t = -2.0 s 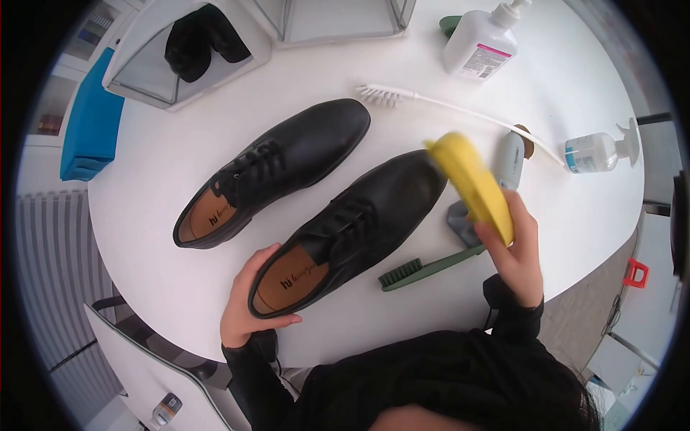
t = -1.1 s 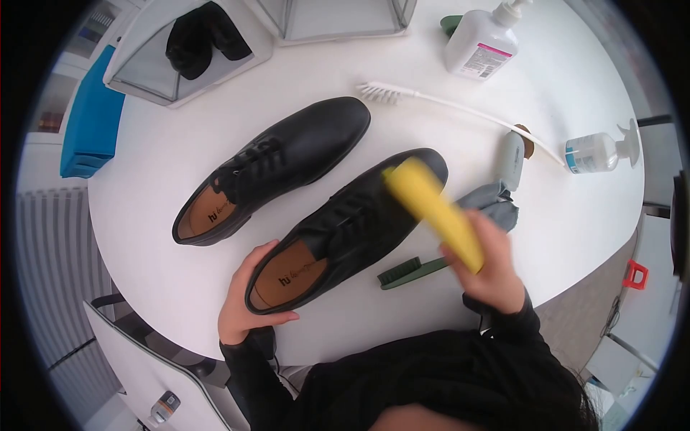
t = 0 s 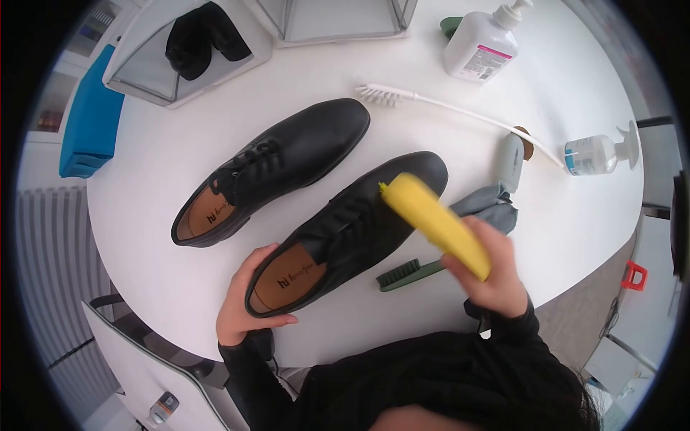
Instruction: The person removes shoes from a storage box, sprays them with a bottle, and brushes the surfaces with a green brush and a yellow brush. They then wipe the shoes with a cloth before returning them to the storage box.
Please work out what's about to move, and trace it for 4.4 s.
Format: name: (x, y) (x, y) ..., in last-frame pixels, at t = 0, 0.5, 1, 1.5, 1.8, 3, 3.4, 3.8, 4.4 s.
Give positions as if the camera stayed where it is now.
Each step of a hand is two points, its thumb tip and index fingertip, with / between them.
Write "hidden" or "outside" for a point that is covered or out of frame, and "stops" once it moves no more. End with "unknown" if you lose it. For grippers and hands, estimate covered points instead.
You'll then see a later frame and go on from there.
black leather shoe: (347, 231) (347, 230) (347, 229) (349, 231) (349, 234) (335, 233) (334, 235) (332, 232) (329, 223)
yellow scrub brush: (437, 224) (431, 199) (437, 197) (444, 199) (448, 196) (455, 216) (449, 211) (464, 203) (445, 217)
left hand: (296, 324)/(275, 246) (295, 322)/(273, 246) (295, 322)/(273, 246) (297, 323)/(274, 245) (293, 324)/(274, 244) (274, 301)/(252, 237) (274, 303)/(251, 238) (265, 296)/(245, 237) (257, 282)/(241, 237)
right hand: (454, 246)/(460, 224) (442, 234)/(450, 226) (448, 231)/(455, 221) (459, 236)/(470, 228) (457, 228)/(471, 225) (467, 250)/(467, 213) (458, 242)/(463, 219) (467, 234)/(477, 208) (463, 245)/(469, 223)

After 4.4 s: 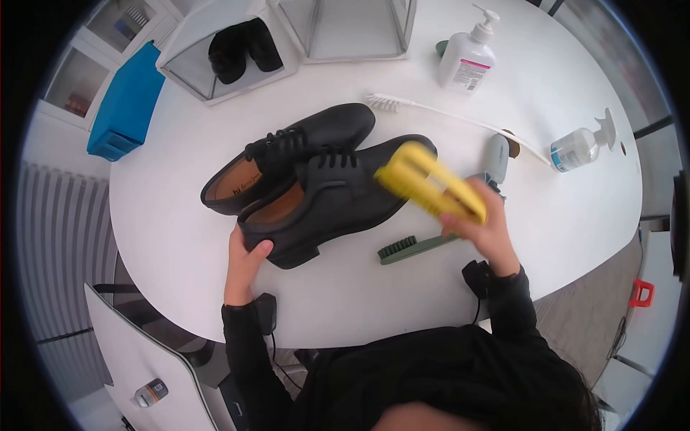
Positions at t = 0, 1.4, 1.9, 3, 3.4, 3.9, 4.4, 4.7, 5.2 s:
black leather shoe: (337, 199) hidden (336, 198) (339, 204) (337, 205) (336, 203) (336, 204) (334, 212) (332, 214)
yellow scrub brush: (432, 186) (475, 163) (449, 180) (401, 196) (403, 191) (370, 216) (336, 265) (340, 263) (322, 284)
right hand: (449, 209)/(454, 192) (482, 177)/(490, 173) (462, 202)/(468, 190) (419, 217)/(425, 199) (411, 227)/(411, 202) (392, 239)/(388, 223) (362, 282)/(344, 258) (364, 277)/(349, 258) (357, 279)/(324, 268)

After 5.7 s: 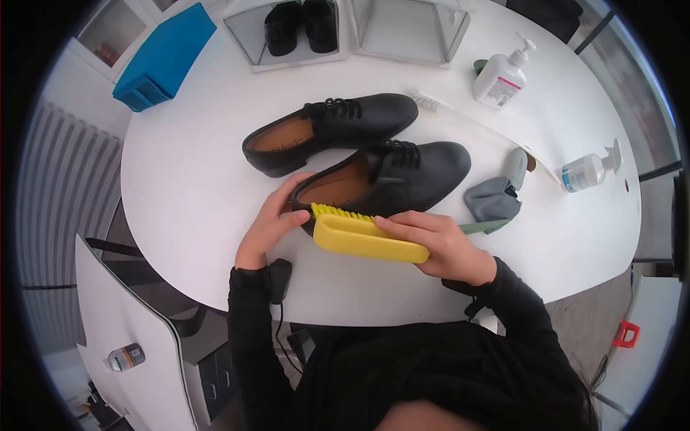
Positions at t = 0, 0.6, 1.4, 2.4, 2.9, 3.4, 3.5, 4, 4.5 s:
black leather shoe: (383, 185) (379, 183) (376, 183) (386, 210) (379, 227) (404, 197) (403, 187) stops
yellow scrub brush: (369, 236) (355, 256) (451, 181) (461, 177) (375, 201) (494, 160) (510, 155) (490, 137) (474, 114)
left hand: (311, 212)/(317, 175) (300, 199)/(304, 169) (297, 197)/(301, 172) (328, 246)/(342, 200) (334, 257)/(271, 181) (334, 245)/(337, 194) (331, 245)/(328, 187) (275, 228)/(263, 174) (292, 163)/(274, 120)
right hand: (404, 248)/(377, 221) (395, 256)/(357, 242) (461, 206)/(460, 190) (475, 194)/(477, 166) (401, 227)/(392, 186) (507, 170)/(507, 159) (515, 163)/(517, 153) (498, 151)/(496, 142) (491, 139)/(487, 113)

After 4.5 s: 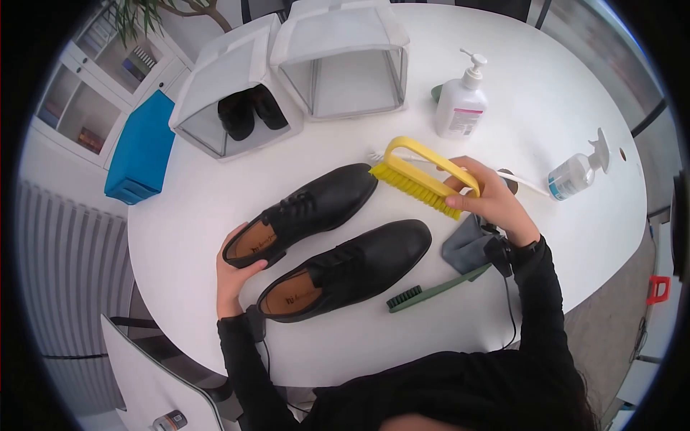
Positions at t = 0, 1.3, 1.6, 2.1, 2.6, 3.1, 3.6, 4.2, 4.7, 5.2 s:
black leather shoe: (301, 214) (314, 199) (322, 201) (323, 205) (327, 210) (329, 211) (332, 220) (336, 242) (307, 175) (318, 174)
yellow scrub brush: (425, 177) (461, 165) (442, 178) (440, 185) (468, 168) (462, 164) (438, 139) (386, 205) (460, 124) (419, 182)
left hand: (268, 263)/(245, 223) (279, 324)/(211, 327) (255, 310)/(235, 313) (263, 298)/(263, 305) (267, 296)/(282, 307) (273, 291)/(287, 304) (287, 284)/(300, 292) (306, 288)/(314, 277) (274, 272)/(214, 226) (250, 286)/(219, 225)
right hand: (446, 202)/(440, 169) (498, 210)/(532, 187) (473, 227)/(506, 202) (470, 237)/(486, 193) (494, 219)/(504, 175) (482, 211)/(503, 190) (452, 189)/(472, 171) (412, 247)/(443, 226) (472, 172)/(499, 172) (435, 227)/(464, 201)

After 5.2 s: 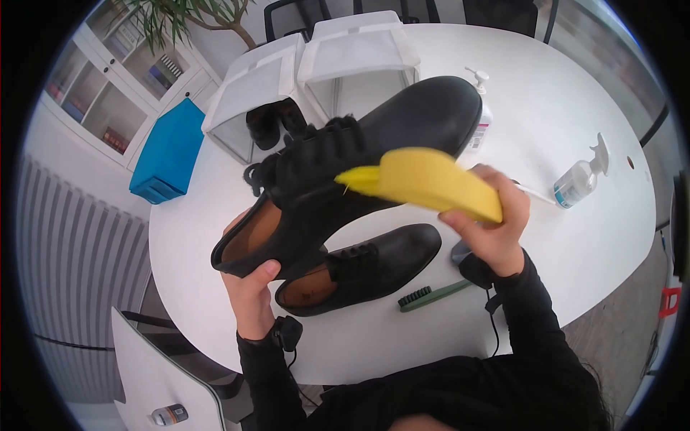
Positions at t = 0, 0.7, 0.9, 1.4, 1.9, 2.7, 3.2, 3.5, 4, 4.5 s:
black leather shoe: (340, 175) (303, 215) (311, 216) (320, 224) stops
yellow scrub brush: (427, 184) (500, 200) (494, 203) (469, 203) (449, 194) stops
gray cloth: (461, 253) (461, 253) (461, 253) (461, 253) (461, 253) (466, 253) (445, 258) (456, 246) (405, 290) (391, 283)
left hand: (276, 261)/(251, 212) (262, 251)/(248, 228) (268, 252)/(258, 230) (280, 265)/(266, 235) (272, 270)/(257, 248) (276, 300)/(269, 263) (314, 320)/(303, 269) (313, 319)/(304, 274) stops
right hand: (436, 213)/(460, 190) (506, 209)/(518, 213) (502, 213)/(507, 207) (489, 225)/(493, 195) (486, 231)/(489, 197) (473, 261)/(471, 238) (479, 239)/(478, 228) (496, 212)/(498, 206) (447, 244)/(447, 233) (427, 247)/(428, 237)

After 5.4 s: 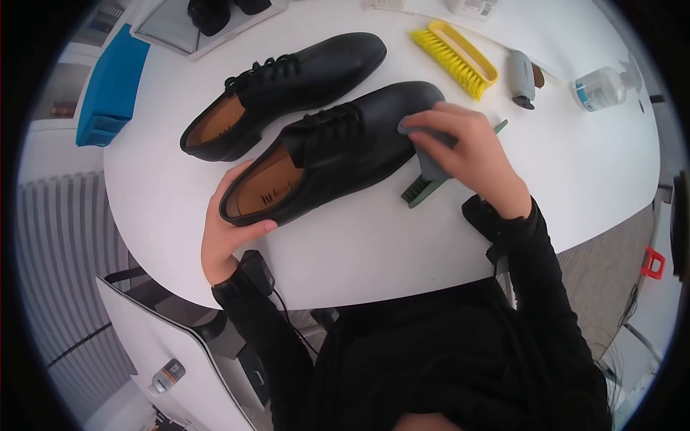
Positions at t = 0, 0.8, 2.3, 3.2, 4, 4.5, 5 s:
gray cloth: (431, 150) (446, 133) (454, 137) (461, 134) (451, 134) (445, 140) (443, 143)
left hand: (275, 226)/(256, 162) (277, 227)/(259, 163) (279, 229)/(256, 156) (265, 216)/(248, 162) (272, 224)/(255, 160) (261, 208)/(248, 152) (249, 198)/(242, 160)
right hand: (429, 124)/(419, 112) (433, 114)/(436, 101) (437, 118)/(440, 108) (444, 120)/(447, 111) (438, 117)/(442, 104) (430, 121)/(436, 109) (431, 120)/(435, 110)

